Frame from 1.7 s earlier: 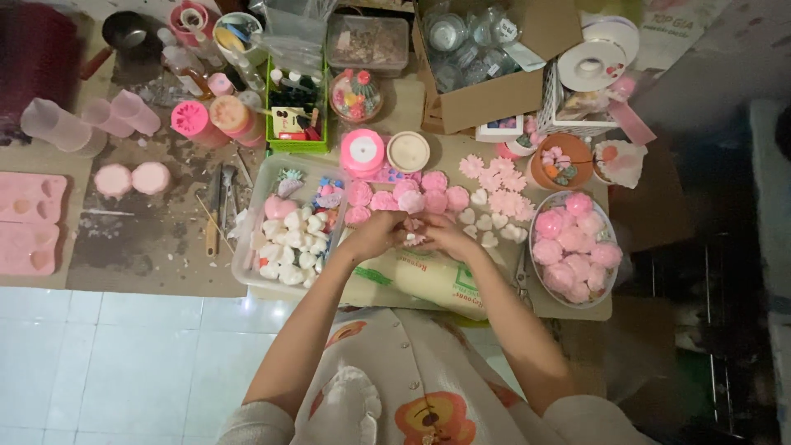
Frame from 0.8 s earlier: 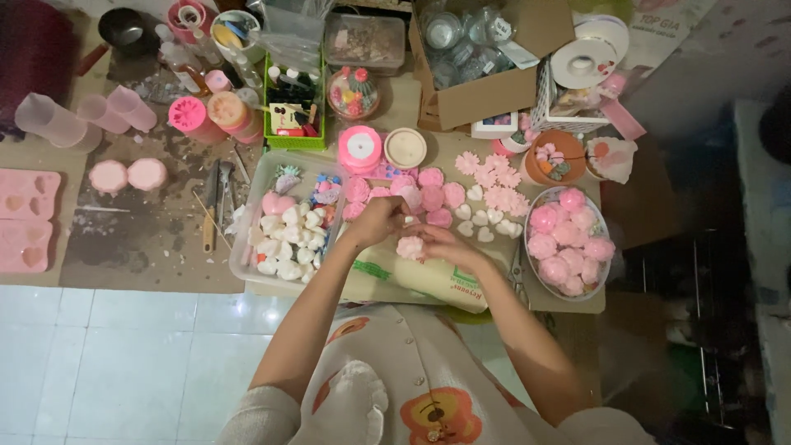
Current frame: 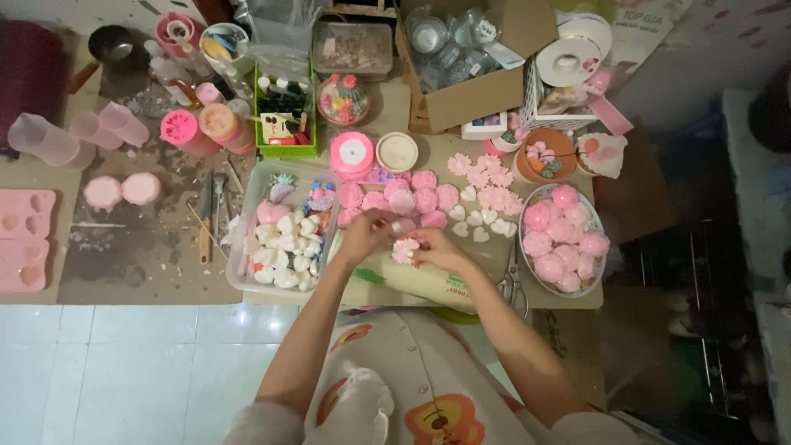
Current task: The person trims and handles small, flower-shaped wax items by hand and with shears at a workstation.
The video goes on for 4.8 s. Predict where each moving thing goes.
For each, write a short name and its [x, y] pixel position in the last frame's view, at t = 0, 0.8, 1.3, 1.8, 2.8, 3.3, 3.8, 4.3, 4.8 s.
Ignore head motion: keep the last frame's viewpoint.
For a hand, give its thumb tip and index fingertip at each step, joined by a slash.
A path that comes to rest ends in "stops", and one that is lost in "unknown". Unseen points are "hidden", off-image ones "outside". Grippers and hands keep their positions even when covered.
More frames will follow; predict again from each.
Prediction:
pale pink wax daisy: [405, 251] [406, 255] [405, 251] [404, 249] [403, 240] [403, 235] [402, 233] [403, 225] [418, 216]
metal shears: [512, 279] [512, 279] [513, 282] [467, 319] [450, 273] [432, 275] [405, 273] [404, 275] [424, 284]
left hand: [393, 231]/[394, 218] [404, 258]/[401, 245] [407, 247]/[407, 242] [401, 249]/[404, 242] [402, 238]/[408, 231] [399, 233]/[405, 225] [399, 229]/[403, 224] [400, 220]/[405, 215] [416, 211]/[422, 206]
right hand: [410, 256]/[399, 241] [448, 248]/[448, 240] [497, 299]/[523, 289] [485, 319]/[452, 350] [462, 296]/[471, 263] [442, 298]/[452, 270] [410, 294]/[427, 274] [405, 295]/[421, 277] [423, 310]/[437, 291]

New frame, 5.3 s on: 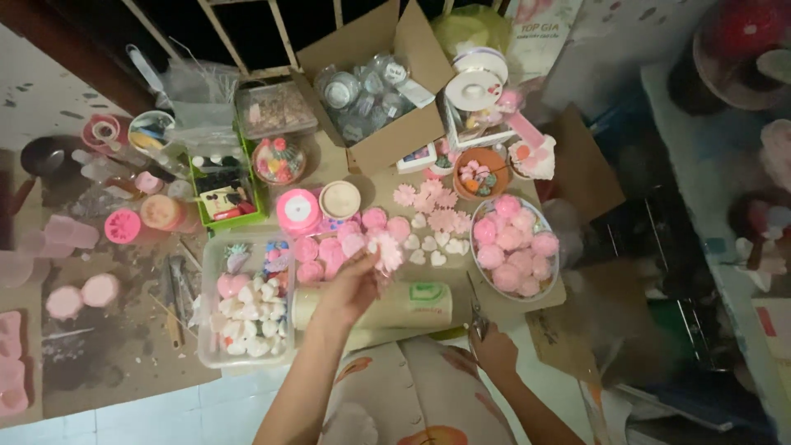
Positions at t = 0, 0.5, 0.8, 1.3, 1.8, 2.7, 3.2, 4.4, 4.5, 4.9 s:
pale pink wax daisy: [386, 252] [421, 259] [428, 262] [419, 270] [447, 317] [455, 375] [431, 303] [420, 300] stops
metal shears: [477, 316] [473, 292] [472, 359] stops
left hand: [374, 255]/[379, 246] [409, 261]/[411, 251] [414, 260]/[415, 249] [402, 267]/[405, 253] [440, 314]/[448, 301] [451, 358]/[469, 329] [434, 309]/[427, 296] [420, 298]/[410, 289] [422, 300]/[412, 289] [417, 306]/[410, 290]
right hand: [471, 329]/[488, 329] [462, 299]/[472, 303] [452, 304]/[449, 269] [465, 293]/[471, 295] [467, 304]/[464, 296] [462, 365]/[468, 343] [481, 331]/[492, 305] [460, 323]/[461, 309] [474, 313]/[475, 305] [488, 294]/[483, 286]

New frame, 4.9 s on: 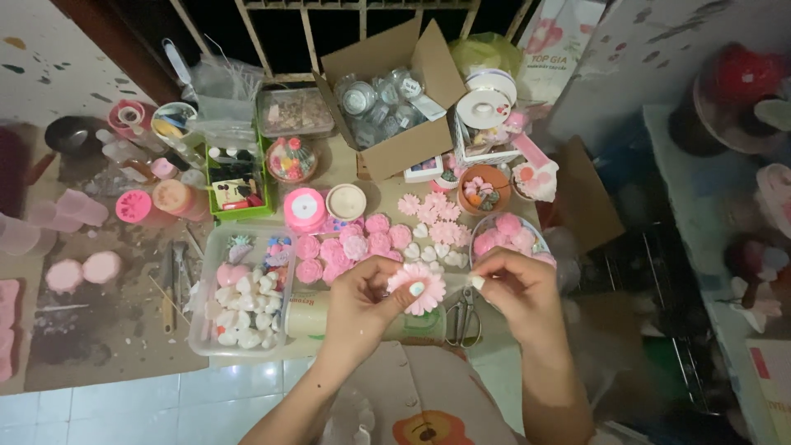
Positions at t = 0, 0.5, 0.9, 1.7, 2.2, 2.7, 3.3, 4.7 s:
pale pink wax daisy: [417, 288] [414, 284] [421, 289] [431, 319] [430, 320] [422, 265] [429, 248] [452, 221]
left hand: [414, 289]/[407, 274] [412, 284]/[406, 274] [419, 292]/[417, 275] [425, 323]/[430, 307] [427, 326]/[431, 306] [420, 278]/[421, 258] [429, 260]/[433, 238] [451, 239]/[420, 183]
right hand: [481, 285]/[476, 276] [459, 284]/[466, 279] [464, 270]/[462, 269] [451, 293]/[443, 277] [458, 346]/[465, 326] [457, 264]/[460, 260] [438, 233]/[432, 230] [462, 250]/[467, 216]

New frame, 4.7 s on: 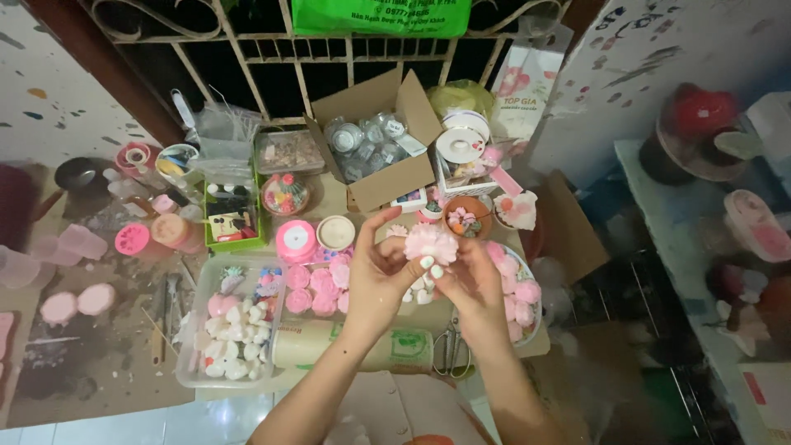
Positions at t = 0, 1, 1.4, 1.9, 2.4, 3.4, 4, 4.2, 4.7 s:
pale pink wax daisy: [430, 245] [430, 279] [428, 283] [416, 248] [419, 254] [354, 318] [221, 295] [214, 291] [207, 289]
left hand: [429, 261]/[400, 212] [418, 288]/[424, 266] [421, 288]/[421, 258] [409, 258]/[407, 226] [400, 254]/[400, 227] [337, 321]/[344, 300] [208, 296]/[201, 292] [200, 290]/[197, 287] [239, 315]/[233, 312]
right hand: [440, 272]/[444, 240] [444, 250]/[441, 253] [435, 273]/[425, 262] [432, 282]/[437, 249] [415, 279]/[422, 232] [356, 338]/[350, 298] [431, 323]/[438, 304] [450, 332]/[450, 332] [423, 324]/[420, 328]

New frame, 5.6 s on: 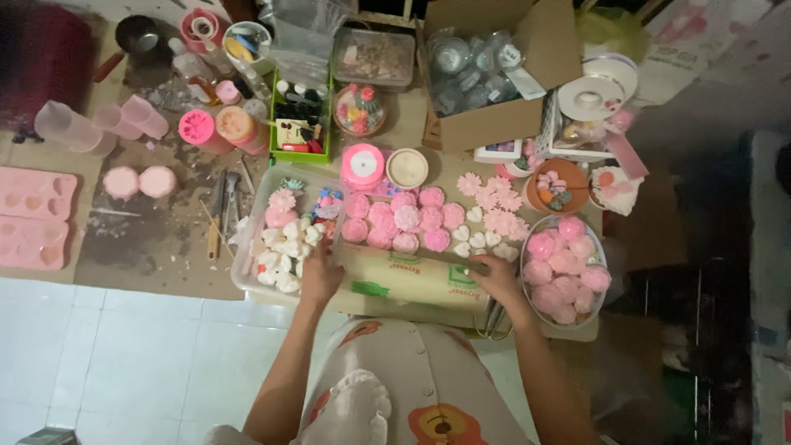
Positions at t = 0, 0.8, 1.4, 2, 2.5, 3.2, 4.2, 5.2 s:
left hand: [338, 265]/[329, 239] [436, 260]/[438, 257] [436, 257]/[433, 255] [435, 278]/[440, 262] [429, 269]/[428, 251] [432, 274]/[431, 258] [393, 296]/[409, 250] [439, 264]/[437, 260]
right hand: [471, 272]/[472, 255] [469, 277]/[468, 270] [482, 278]/[479, 274] [486, 266]/[484, 262] [486, 267]/[484, 261] [487, 268]/[482, 262] [484, 275]/[483, 270] [493, 274]/[492, 269]

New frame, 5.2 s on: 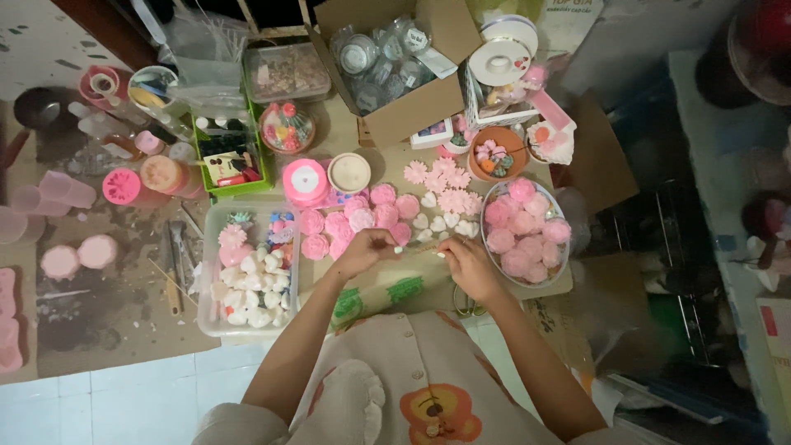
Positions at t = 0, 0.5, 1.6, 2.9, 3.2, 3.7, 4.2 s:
left hand: [398, 257]/[395, 254] [391, 251]/[388, 248] [433, 250]/[433, 239] [380, 243]/[381, 238] [375, 240]/[378, 236] [380, 236]/[380, 228] [379, 246]/[379, 245]
right hand: [446, 253]/[443, 249] [448, 246]/[444, 240] [437, 236]/[441, 228] [441, 237]/[442, 229] [445, 236]/[446, 228] [443, 237]/[438, 225] [435, 247]/[434, 242]

